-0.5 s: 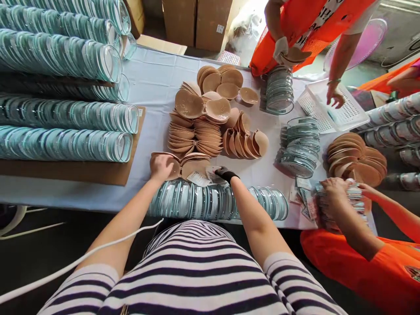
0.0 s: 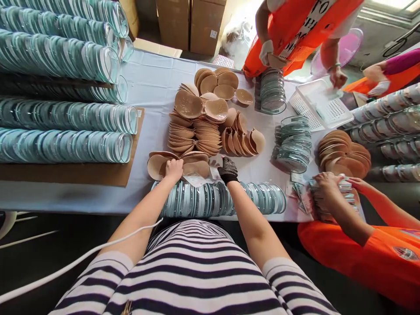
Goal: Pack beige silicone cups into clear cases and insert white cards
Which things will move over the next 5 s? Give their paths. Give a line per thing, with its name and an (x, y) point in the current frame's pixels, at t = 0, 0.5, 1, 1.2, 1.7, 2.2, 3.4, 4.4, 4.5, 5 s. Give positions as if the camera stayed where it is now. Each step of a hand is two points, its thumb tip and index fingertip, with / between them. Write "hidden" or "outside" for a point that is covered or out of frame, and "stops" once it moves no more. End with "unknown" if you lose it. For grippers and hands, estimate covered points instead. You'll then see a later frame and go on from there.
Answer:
beige silicone cup pair: (178, 166) (179, 162) (177, 171) (168, 205) (187, 219) (189, 214) (183, 209) (190, 193) stops
left hand: (181, 168)/(182, 164) (179, 158)/(181, 157) (181, 161)/(181, 164) (186, 184)/(184, 190) (186, 192)/(184, 200) (191, 203)/(191, 210) (188, 186)/(188, 185) (184, 181)/(186, 180) (182, 180)/(184, 180) (176, 174)/(194, 178)
right hand: (218, 166)/(218, 157) (198, 161)/(196, 159) (196, 154)/(192, 153) (185, 183)/(188, 184) (189, 193)/(193, 193) (195, 185)/(196, 186) (188, 214)/(181, 193) (201, 193)/(202, 185) (201, 194)/(202, 187) (202, 174)/(204, 168)

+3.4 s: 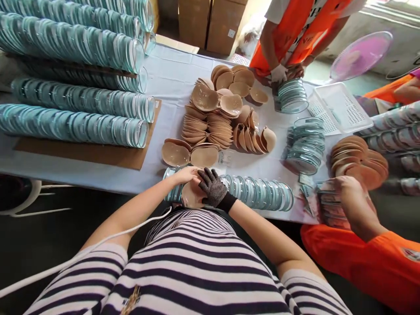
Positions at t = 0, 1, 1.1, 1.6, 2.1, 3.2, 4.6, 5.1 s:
beige silicone cup pair: (195, 192) (202, 180) (202, 180) (202, 180) (191, 179) (221, 177) (284, 200) (283, 201)
left hand: (200, 174)/(200, 173) (197, 169)/(198, 168) (195, 168)/(196, 168) (190, 160)/(207, 166) (183, 172)/(188, 166) (220, 179)/(219, 176) (280, 202)/(285, 189) (281, 204)/(283, 187)
right hand: (198, 200)/(193, 179) (211, 181)/(212, 175) (212, 182)/(212, 177) (214, 163)/(216, 159) (215, 178)/(209, 169) unknown

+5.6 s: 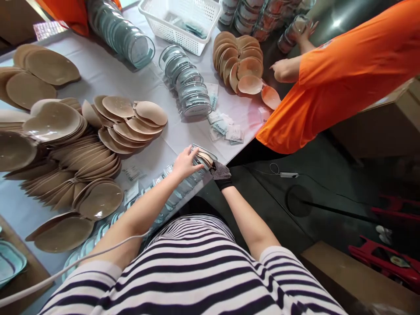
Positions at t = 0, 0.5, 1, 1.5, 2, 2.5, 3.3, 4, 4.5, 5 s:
beige silicone cup pair: (79, 217) (79, 217) (79, 217) (79, 217) (79, 217) (79, 217) (80, 221) outside (83, 310) (84, 300)
clear case with teal trim: (204, 156) (204, 156) (203, 156) (205, 159) (192, 160) (192, 161) (192, 161) hidden hidden hidden
left hand: (203, 164)/(199, 149) (202, 165)/(204, 157) (204, 164)/(206, 162) (205, 165)/(203, 156) (179, 174)/(179, 162) (127, 198)/(132, 193) (89, 211)/(77, 201) (39, 286)/(60, 282) (70, 289)/(80, 287) (79, 282)/(85, 282)
right hand: (210, 166)/(209, 163) (208, 166)/(206, 162) (206, 168)/(206, 168) (211, 159)/(211, 156) (180, 162)/(182, 154) unknown

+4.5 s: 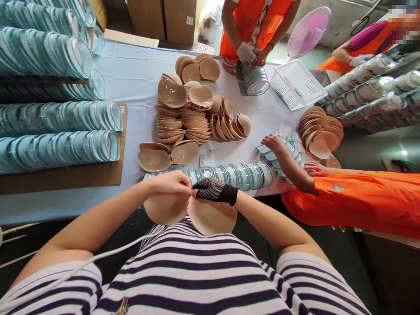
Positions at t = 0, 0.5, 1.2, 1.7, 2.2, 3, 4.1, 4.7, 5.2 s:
beige silicone cup pair: (190, 210) (192, 205) (205, 213) (203, 214) (190, 184) (191, 175) (189, 178) (201, 174) (209, 169)
white printed card: hidden hidden hidden hidden hidden hidden (214, 149) (210, 172) (211, 180)
left hand: (190, 192)/(187, 196) (196, 192)/(190, 195) (197, 205)/(195, 206) (197, 199)/(195, 201) (187, 173)/(191, 166) (190, 166)/(196, 170) (173, 166)/(189, 166) (183, 160)/(208, 161) (211, 167)/(206, 161)
right hand: (191, 193)/(197, 197) (197, 179)/(199, 184) (204, 191)/(213, 193) (205, 198)/(203, 201) (190, 180)/(186, 164) (207, 176)/(203, 175) (215, 148)/(212, 153) (218, 165)/(213, 160) (217, 169)/(222, 163)

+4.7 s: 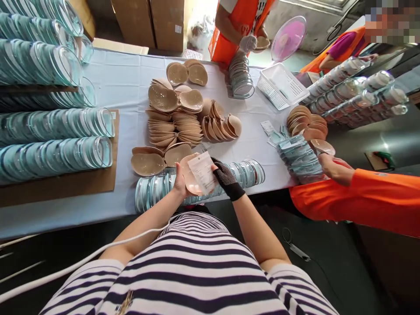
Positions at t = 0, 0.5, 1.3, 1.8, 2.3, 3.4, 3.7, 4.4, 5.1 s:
beige silicone cup pair: (195, 174) (201, 168) (220, 169) (222, 174) (228, 184) (217, 168) (229, 171) (247, 192) (246, 186)
white printed card: (203, 171) (205, 179) (223, 176) (230, 170) (224, 169) (219, 171) (228, 176) hidden hidden
left hand: (177, 161)/(201, 161) (204, 166)/(200, 161) (212, 158)/(225, 162) (207, 160)/(222, 163) (226, 172)/(224, 170) (217, 165)/(214, 163) (229, 173)/(223, 166) (243, 181)/(243, 181) (242, 183)/(244, 180)
right hand: (211, 164)/(206, 160) (210, 169)/(215, 162) (228, 180)/(229, 163) (235, 164)/(234, 163) (227, 159)/(227, 158) (225, 181)/(230, 169) unknown

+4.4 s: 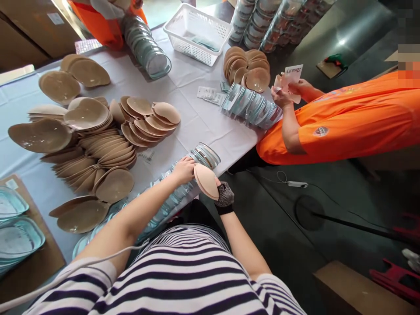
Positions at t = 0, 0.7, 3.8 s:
right hand: (213, 187)/(215, 176) (209, 180)/(209, 171) (205, 173)/(200, 171)

